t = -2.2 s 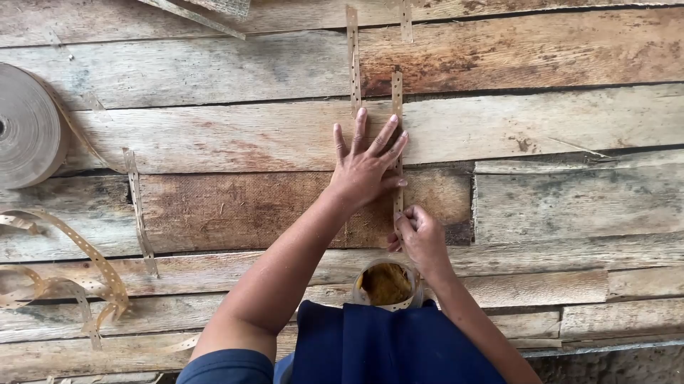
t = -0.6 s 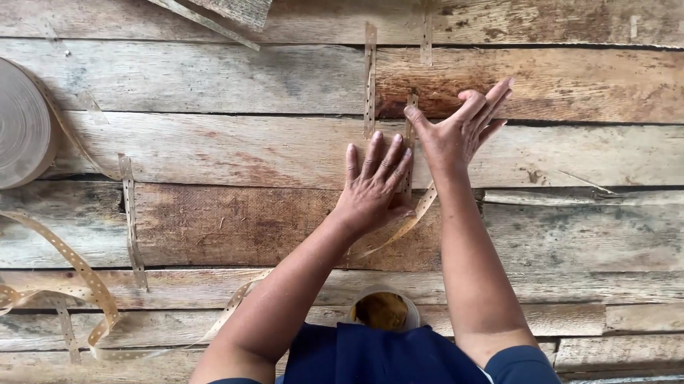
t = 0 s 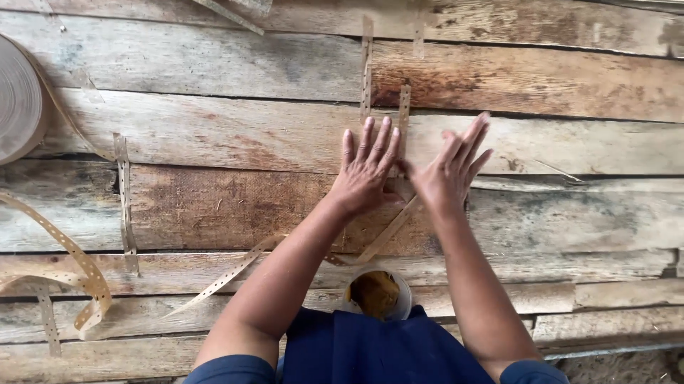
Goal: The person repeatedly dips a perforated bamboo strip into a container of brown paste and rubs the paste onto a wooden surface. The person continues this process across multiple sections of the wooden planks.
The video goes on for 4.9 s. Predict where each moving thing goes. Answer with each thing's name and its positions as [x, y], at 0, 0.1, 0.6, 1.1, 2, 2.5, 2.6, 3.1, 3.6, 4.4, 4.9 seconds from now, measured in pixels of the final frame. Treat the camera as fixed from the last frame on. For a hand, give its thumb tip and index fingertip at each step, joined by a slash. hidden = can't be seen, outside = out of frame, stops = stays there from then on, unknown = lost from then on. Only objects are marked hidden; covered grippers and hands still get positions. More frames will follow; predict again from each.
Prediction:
long perforated tan tape strip: [389, 231] [387, 242] [513, 287] [420, 282] [354, 356] outside [430, 371] [486, 276] [478, 239] [473, 226] [480, 242]
left hand: [401, 204]/[398, 130] [402, 201]/[399, 125] [451, 315]/[457, 298] [350, 335]/[350, 346] outside outside outside [487, 238]/[485, 231] [480, 176]/[475, 170] [475, 161]/[465, 146] [490, 204]/[488, 175]
right hand: [389, 162]/[446, 135] [391, 184]/[441, 158] [591, 291]/[641, 284] [498, 242]/[532, 231] [379, 329]/[360, 296] outside/[391, 323] outside/[448, 325] [496, 330]/[494, 310] [484, 294]/[478, 291] [478, 271]/[472, 272] [480, 271]/[472, 273]

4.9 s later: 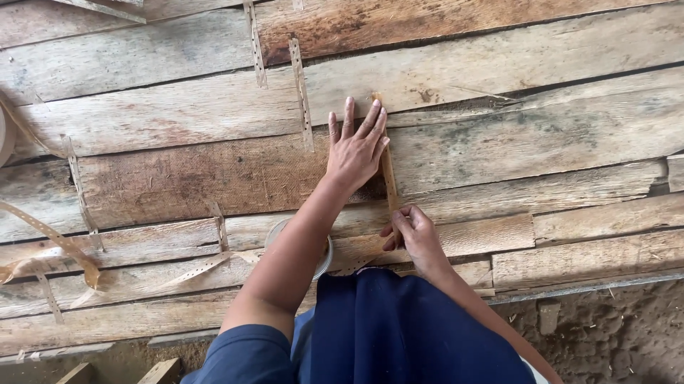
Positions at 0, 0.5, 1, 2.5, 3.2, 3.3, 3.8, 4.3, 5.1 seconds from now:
long perforated tan tape strip: [390, 181] [389, 187] [389, 187] [394, 205] [391, 212] [393, 212] [392, 214] [396, 202] [390, 162]
left hand: [388, 139]/[385, 111] [394, 148]/[386, 111] [395, 155]/[387, 110] [392, 185]/[403, 157] [397, 202]/[404, 160] [397, 203]/[405, 159] [394, 216]/[404, 160] [386, 210]/[403, 159] [399, 217]/[402, 160]
right hand: [396, 211]/[394, 216] [392, 212]/[391, 219] [386, 212]/[385, 224] [379, 213]/[379, 228] [386, 213]/[383, 224] [389, 216]/[384, 224] [385, 220]/[383, 234] [412, 147]/[445, 138] [362, 88]/[412, 71]

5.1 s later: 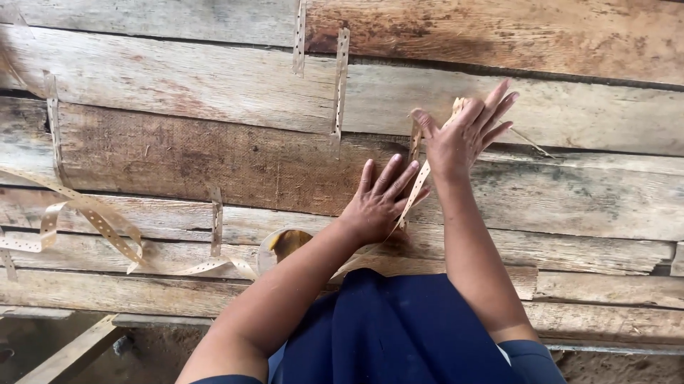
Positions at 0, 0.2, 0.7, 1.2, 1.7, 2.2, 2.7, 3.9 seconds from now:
long perforated tan tape strip: [415, 192] [416, 189] [428, 216] [406, 254] [402, 272] [424, 223] [416, 216] [442, 168]
left hand: [408, 246]/[426, 190] [404, 220]/[428, 187] [402, 242]/[407, 173] [405, 246]/[397, 175] [404, 247]/[405, 179] [414, 243]/[405, 178] [409, 223]/[410, 184] [406, 221]/[409, 181]
right hand: [408, 110]/[462, 102] [421, 95]/[478, 86] [403, 159]/[453, 138] [399, 193]/[439, 172] [397, 221]/[435, 196] [392, 243]/[426, 224] [404, 167]/[448, 153] [484, 94]/[484, 93]

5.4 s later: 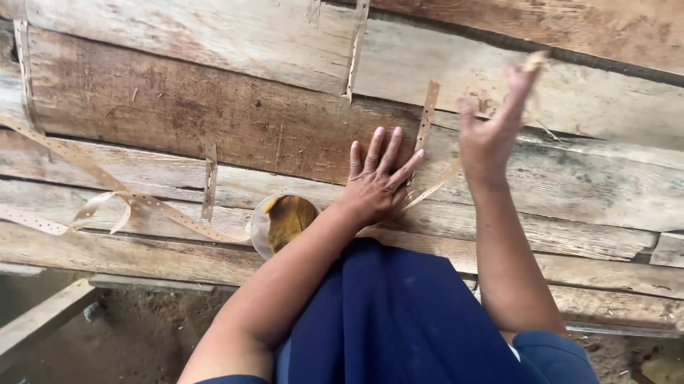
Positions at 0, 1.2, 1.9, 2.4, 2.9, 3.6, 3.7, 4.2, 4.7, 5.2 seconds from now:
long perforated tan tape strip: [436, 186] [424, 249] [472, 276] [377, 277] [287, 222] [199, 264] [183, 255] [390, 277] [407, 207] [410, 183]
left hand: [412, 191]/[421, 154] [386, 195]/[420, 156] [450, 285]/[476, 261] [313, 306]/[323, 311] [263, 247]/[272, 263] outside outside [364, 327]/[386, 281] [407, 166]/[411, 159] [413, 112]/[409, 107]
right hand: [472, 97]/[537, 66] [397, 202]/[444, 156] [507, 303]/[486, 244] [472, 281]/[470, 238] [375, 209]/[392, 193] [262, 275]/[261, 231] [259, 282]/[255, 242] [383, 307]/[400, 254] [404, 250]/[410, 241] [402, 223]/[410, 214]

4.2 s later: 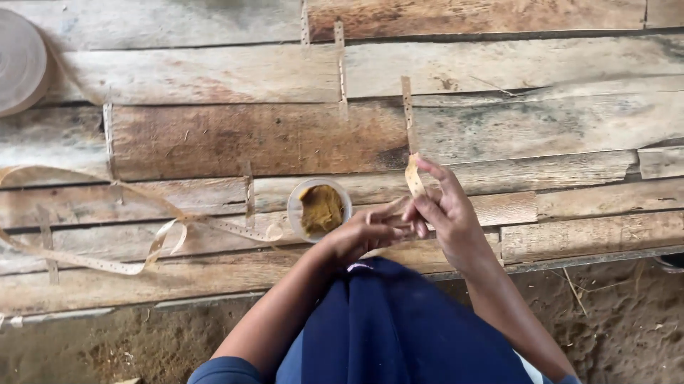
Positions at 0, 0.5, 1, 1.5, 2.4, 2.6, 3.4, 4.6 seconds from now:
long perforated tan tape strip: [415, 183] [415, 162] [412, 149] [410, 144] [410, 152] [410, 152] [414, 177] [414, 182]
left hand: [407, 233]/[414, 204] [405, 132]/[406, 128] [397, 97]/[393, 96] [395, 93]/[390, 84] [411, 125]/[411, 93] [410, 124]/[412, 92] [414, 157]/[414, 127] [409, 162]/[413, 129]
right hand: [415, 198]/[416, 160] [423, 192]/[426, 188] [416, 179]/[420, 174] [413, 168]/[418, 166] [414, 165]/[410, 176] [413, 165]/[409, 177] [417, 183]/[419, 186] [425, 183]/[429, 177]

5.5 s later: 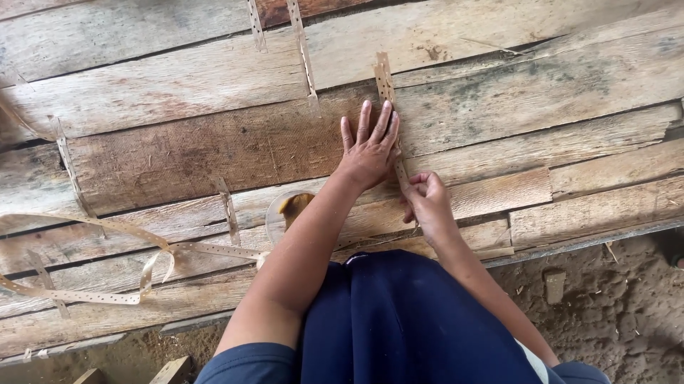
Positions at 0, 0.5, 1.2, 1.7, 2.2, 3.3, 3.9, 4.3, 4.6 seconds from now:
long perforated tan tape strip: [403, 176] [402, 181] [368, 239] [370, 217] [250, 242] [244, 230] [239, 233] [395, 107] [405, 142]
left hand: [399, 153]/[398, 117] [404, 167]/[396, 116] [404, 174]/[397, 114] [402, 177]/[395, 109] [402, 179]/[400, 110] [375, 162]/[388, 106] [378, 159]/[388, 106] [379, 155]/[385, 101] [392, 137]/[393, 109]
right hand: [404, 184]/[413, 180] [403, 187]/[410, 179] [389, 193]/[386, 185] [404, 146]/[430, 113] [400, 167]/[423, 127] [376, 86]/[417, 67] [373, 49]/[416, 31] [396, 72]/[436, 50] [449, 109]/[476, 107]

